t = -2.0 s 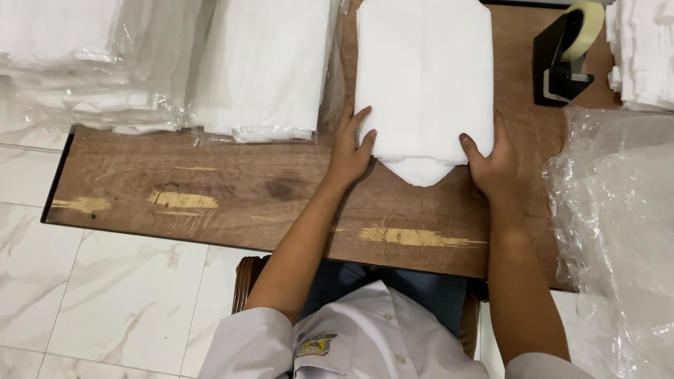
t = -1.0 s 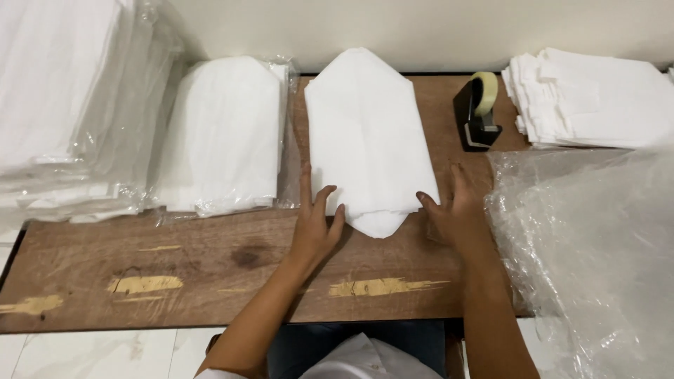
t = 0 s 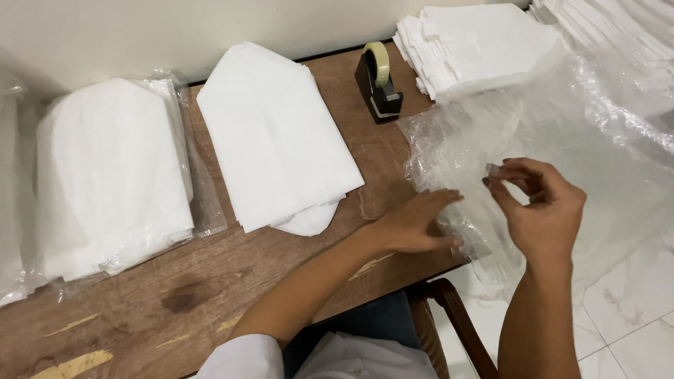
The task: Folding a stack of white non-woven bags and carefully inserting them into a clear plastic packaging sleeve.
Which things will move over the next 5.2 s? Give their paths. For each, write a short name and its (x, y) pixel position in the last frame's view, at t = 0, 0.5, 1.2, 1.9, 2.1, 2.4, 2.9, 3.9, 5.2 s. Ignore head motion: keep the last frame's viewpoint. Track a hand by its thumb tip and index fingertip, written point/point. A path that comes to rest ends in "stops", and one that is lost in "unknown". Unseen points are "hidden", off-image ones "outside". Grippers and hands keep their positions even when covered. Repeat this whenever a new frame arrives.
stack of white non-woven bags: (277, 140) (277, 140) (277, 140) (277, 140) (277, 140) (277, 140) (277, 140) (279, 143) (345, 194)
clear plastic sleeve: (542, 168) (462, 167) (453, 168) outside outside outside outside outside outside
left hand: (463, 245)/(464, 196) (337, 169)/(319, 109) (318, 127)/(326, 116) (46, 247)/(4, 235) (97, 257)/(85, 251) (185, 297)/(162, 301) (122, 261)/(88, 249) (245, 197)/(223, 189) (287, 221)/(262, 199)
right hand: (489, 181)/(506, 165) (412, 198)/(405, 185) (399, 245)/(407, 187) (210, 127)/(170, 144) (184, 138)/(144, 155) (137, 175)/(102, 193) (202, 170)/(189, 114) (303, 136)/(328, 113) (375, 192)/(375, 176)

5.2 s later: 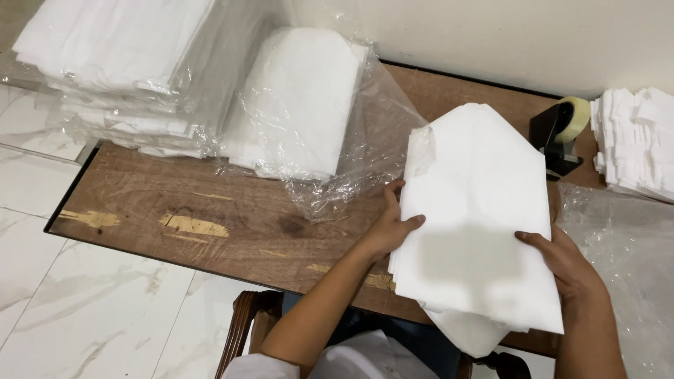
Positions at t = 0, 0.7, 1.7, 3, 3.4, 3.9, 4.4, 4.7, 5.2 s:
stack of white non-woven bags: (477, 221) (480, 230) (530, 245) (475, 251) (465, 252) (461, 244) (445, 241) stops
clear plastic sleeve: (332, 121) (332, 121) (351, 115) (355, 116) (366, 110) (392, 105) (356, 105) (368, 116) (406, 121)
left hand: (421, 215)/(404, 184) (430, 231)/(414, 189) (397, 147)/(400, 142) (416, 103)/(395, 117) (463, 141)/(456, 147) (444, 133)/(431, 109) (353, 158)/(314, 147) (394, 197)/(334, 160) (389, 232)/(387, 209)
right hand: (519, 236)/(520, 221) (518, 218)/(519, 209) (575, 255)/(577, 229) (505, 237)/(505, 206) (481, 248)/(474, 213) (487, 233)/(485, 210) (474, 229)/(471, 206) (475, 229)/(472, 205) (468, 226)/(465, 211)

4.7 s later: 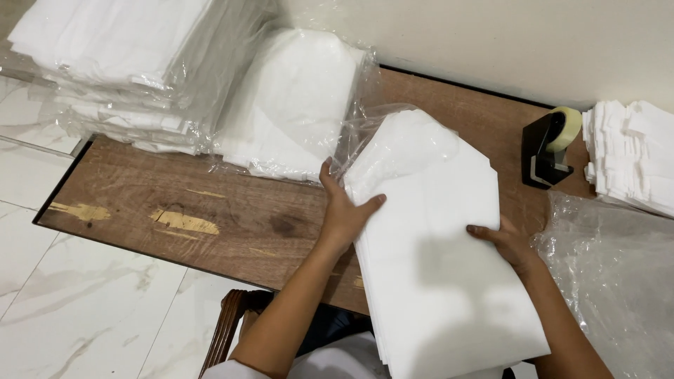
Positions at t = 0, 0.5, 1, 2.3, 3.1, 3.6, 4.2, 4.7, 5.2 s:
stack of white non-woven bags: (437, 244) (435, 249) (433, 252) (466, 245) (455, 256) (453, 258) (453, 254) (452, 251) (436, 246)
clear plastic sleeve: (353, 116) (362, 122) (358, 109) (471, 131) (445, 134) (437, 136) (442, 132) (440, 128) (447, 122)
left hand: (385, 199)/(327, 161) (378, 234)/(378, 211) (466, 166)/(456, 143) (415, 128)/(368, 106) (401, 165)/(406, 175) (393, 173)/(401, 187) (384, 177)/(369, 189) (500, 164)/(503, 154) (509, 186)/(513, 180)
right hand: (465, 234)/(464, 211) (458, 230)/(456, 216) (462, 239)/(459, 221) (496, 256)/(505, 225) (502, 239)/(506, 220) (499, 227)/(512, 199) (498, 214)/(511, 187) (490, 216)/(504, 182) (475, 202)/(489, 174)

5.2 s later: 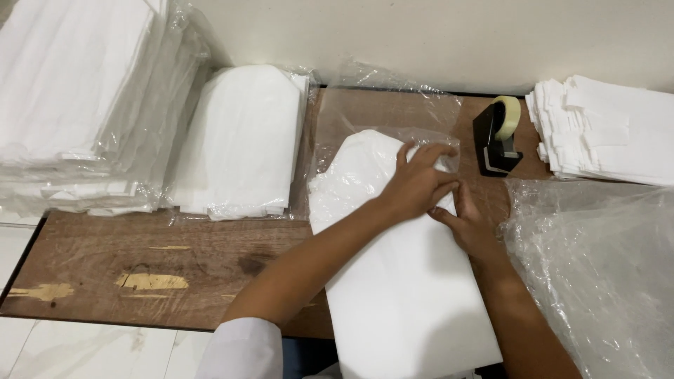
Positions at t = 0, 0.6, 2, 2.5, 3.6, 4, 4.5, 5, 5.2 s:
stack of white non-woven bags: (400, 258) (411, 259) (385, 237) (389, 191) (387, 160) (386, 159) (384, 153) (386, 159) (386, 159)
clear plastic sleeve: (384, 137) (406, 138) (394, 133) (397, 110) (398, 90) stops
left hand: (456, 187)/(459, 181) (357, 170)/(329, 159) (354, 185)/(341, 180) (363, 144)/(342, 138) (359, 138)/(342, 116) (356, 142)/(344, 113) (350, 137)/(341, 114) (354, 140)/(347, 117) (354, 140)/(348, 117)
right hand: (428, 209)/(436, 178) (455, 217)/(486, 173) (427, 194)/(443, 182) (437, 139)/(448, 135) (434, 112)/(437, 108) (433, 113)/(435, 109) (459, 108)/(459, 108) (441, 115)/(442, 101) (442, 117)/(443, 105)

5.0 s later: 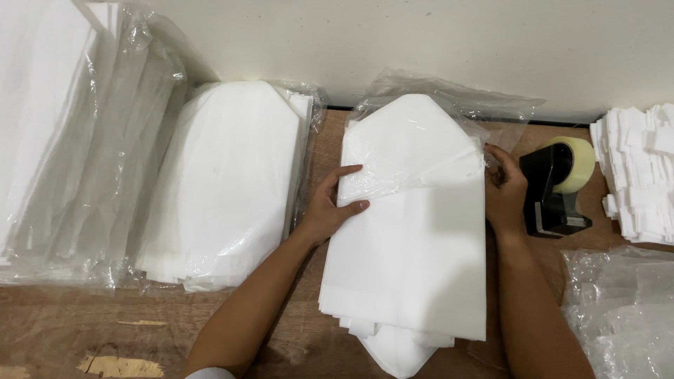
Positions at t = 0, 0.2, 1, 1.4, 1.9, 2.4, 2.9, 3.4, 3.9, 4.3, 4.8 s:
stack of white non-woven bags: (409, 228) (409, 228) (405, 224) (405, 225) (404, 224) (403, 223) (434, 290) (434, 341) (423, 276) (430, 312) (432, 334)
clear plastic sleeve: (424, 133) (425, 133) (422, 129) (425, 129) (422, 131) (415, 133) (443, 168) (439, 243) (440, 222) (449, 238) (446, 262)
left hand: (368, 203)/(360, 168) (368, 203)/(361, 168) (360, 196)/(349, 167) (363, 198)/(354, 168) (359, 194)/(349, 167) (358, 193)/(347, 169) (375, 248)/(381, 217) (430, 355)/(430, 309) (495, 376)/(503, 378) (378, 281)/(344, 238) (378, 332)/(353, 280)
right hand: (482, 165)/(485, 147) (482, 165)/(485, 149) (502, 160)/(501, 163) (487, 169)/(493, 166) (492, 173)/(495, 165) (476, 216)/(506, 193) (478, 300)/(505, 255) (479, 359)/(498, 299) (486, 301)/(492, 286) (504, 356)/(507, 334) outside/(500, 354)

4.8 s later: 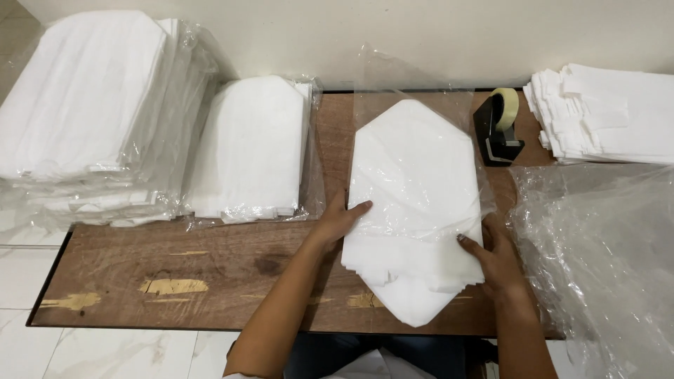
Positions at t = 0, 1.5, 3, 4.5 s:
stack of white non-woven bags: (413, 208) (405, 164) (404, 156) (394, 171)
clear plastic sleeve: (415, 153) (406, 152) (406, 155) (398, 180)
left hand: (373, 203)/(353, 187) (355, 250)/(364, 216) (345, 224)/(354, 203) (328, 270)/(330, 261)
right hand: (451, 236)/(465, 222) (461, 226)/(452, 194) (461, 224)/(458, 211) (483, 271)/(500, 263)

